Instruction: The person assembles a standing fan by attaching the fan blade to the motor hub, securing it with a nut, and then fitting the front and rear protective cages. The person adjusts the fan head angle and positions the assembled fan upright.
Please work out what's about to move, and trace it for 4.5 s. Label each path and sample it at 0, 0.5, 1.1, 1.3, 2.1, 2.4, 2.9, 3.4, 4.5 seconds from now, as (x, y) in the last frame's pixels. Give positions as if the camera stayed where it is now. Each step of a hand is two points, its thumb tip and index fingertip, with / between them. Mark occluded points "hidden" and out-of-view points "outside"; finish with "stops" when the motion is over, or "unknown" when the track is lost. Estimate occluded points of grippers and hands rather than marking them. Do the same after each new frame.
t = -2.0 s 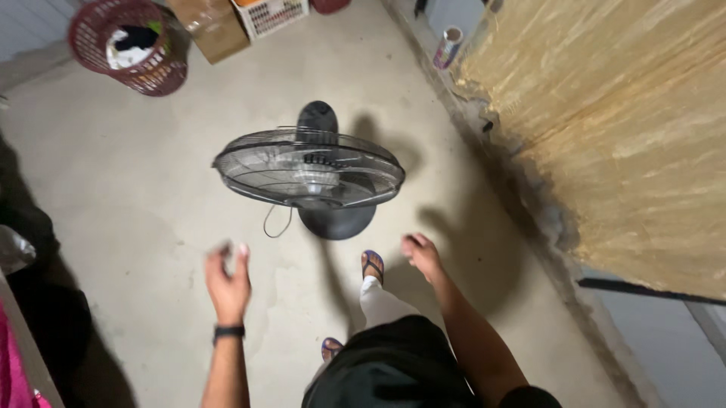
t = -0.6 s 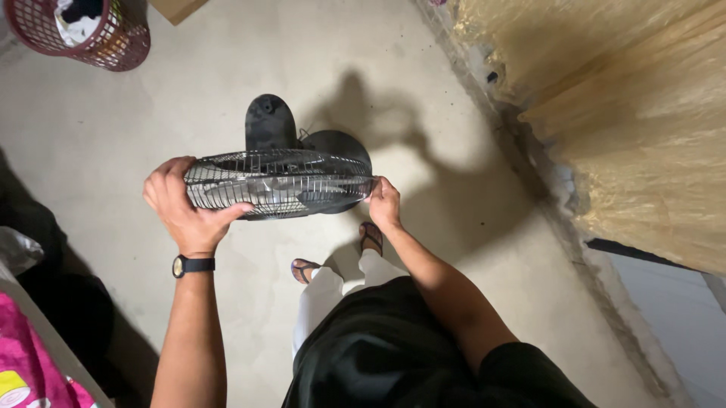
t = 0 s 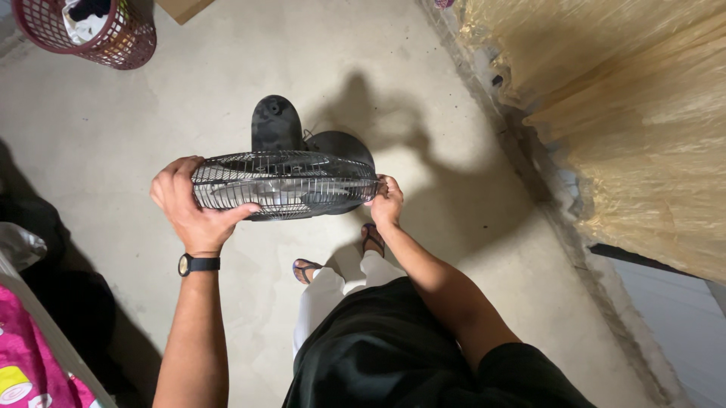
black standing fan: (288, 173) (286, 177) (272, 194) (273, 194) (283, 187) (289, 187) (295, 187) (299, 180) (287, 185)
round wire front fan cage: (284, 199) (290, 201) (281, 218) (286, 218) (296, 210) (298, 212) (303, 212) (302, 203) (289, 207)
left hand: (266, 202)/(202, 162) (252, 217)/(188, 172) (127, 211)/(144, 216) (150, 205)/(169, 214) (197, 193)/(196, 199) (197, 192)/(194, 201) (182, 195)/(187, 201) (167, 197)/(191, 192) (160, 202)/(179, 192)
right hand: (383, 181)/(374, 177) (385, 186)/(381, 181) (362, 180)/(371, 162) (296, 223)/(306, 172) (283, 239)/(282, 185) (284, 240)/(284, 186) (314, 225)/(325, 174) (395, 191)/(395, 182) (360, 200)/(366, 191)

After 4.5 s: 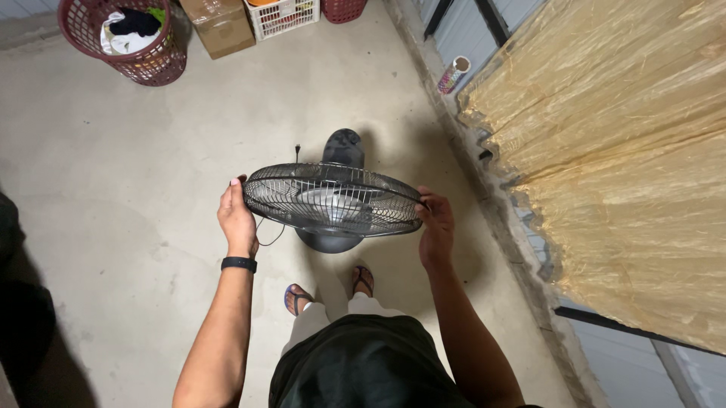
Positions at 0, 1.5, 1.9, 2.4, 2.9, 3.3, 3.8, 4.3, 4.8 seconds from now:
left hand: (233, 182)/(245, 178) (233, 185)/(247, 181) (236, 184)/(248, 180) (231, 181)/(243, 181) (230, 183)/(237, 180) (231, 186)/(235, 184) (227, 186)/(237, 187) stops
right hand: (418, 209)/(425, 202) (434, 203)/(430, 199) (443, 216)/(431, 205) (436, 216)/(420, 210) (428, 210)/(411, 206) (418, 211)/(403, 212) (414, 214)/(409, 209) (416, 215)/(422, 211) (415, 216)/(411, 212)

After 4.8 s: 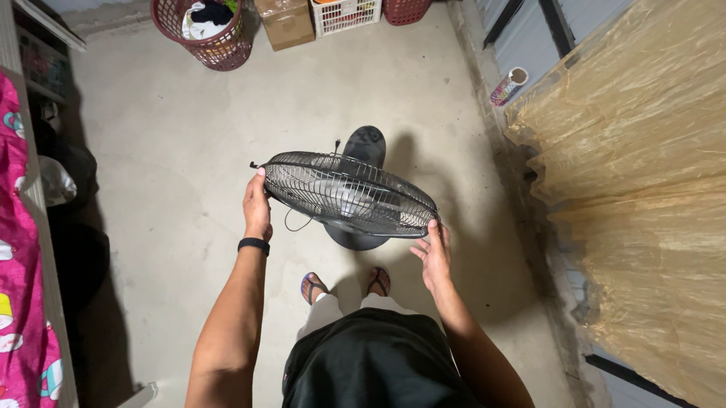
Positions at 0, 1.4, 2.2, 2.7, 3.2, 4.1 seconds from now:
black standing fan: (354, 188) (381, 212) stops
round wire front fan cage: (346, 209) (347, 241) (336, 330) (341, 336) (342, 362) (263, 334)
left hand: (259, 170)/(267, 174) (257, 217)/(264, 215) (244, 369)/(252, 346) (294, 406)/(288, 389) outside (301, 367)/(295, 367)
right hand: (433, 223)/(433, 219) (434, 255)/(440, 245) (415, 292)/(408, 270) (405, 281)/(399, 265) (390, 303)/(381, 286) (428, 343)/(427, 341)

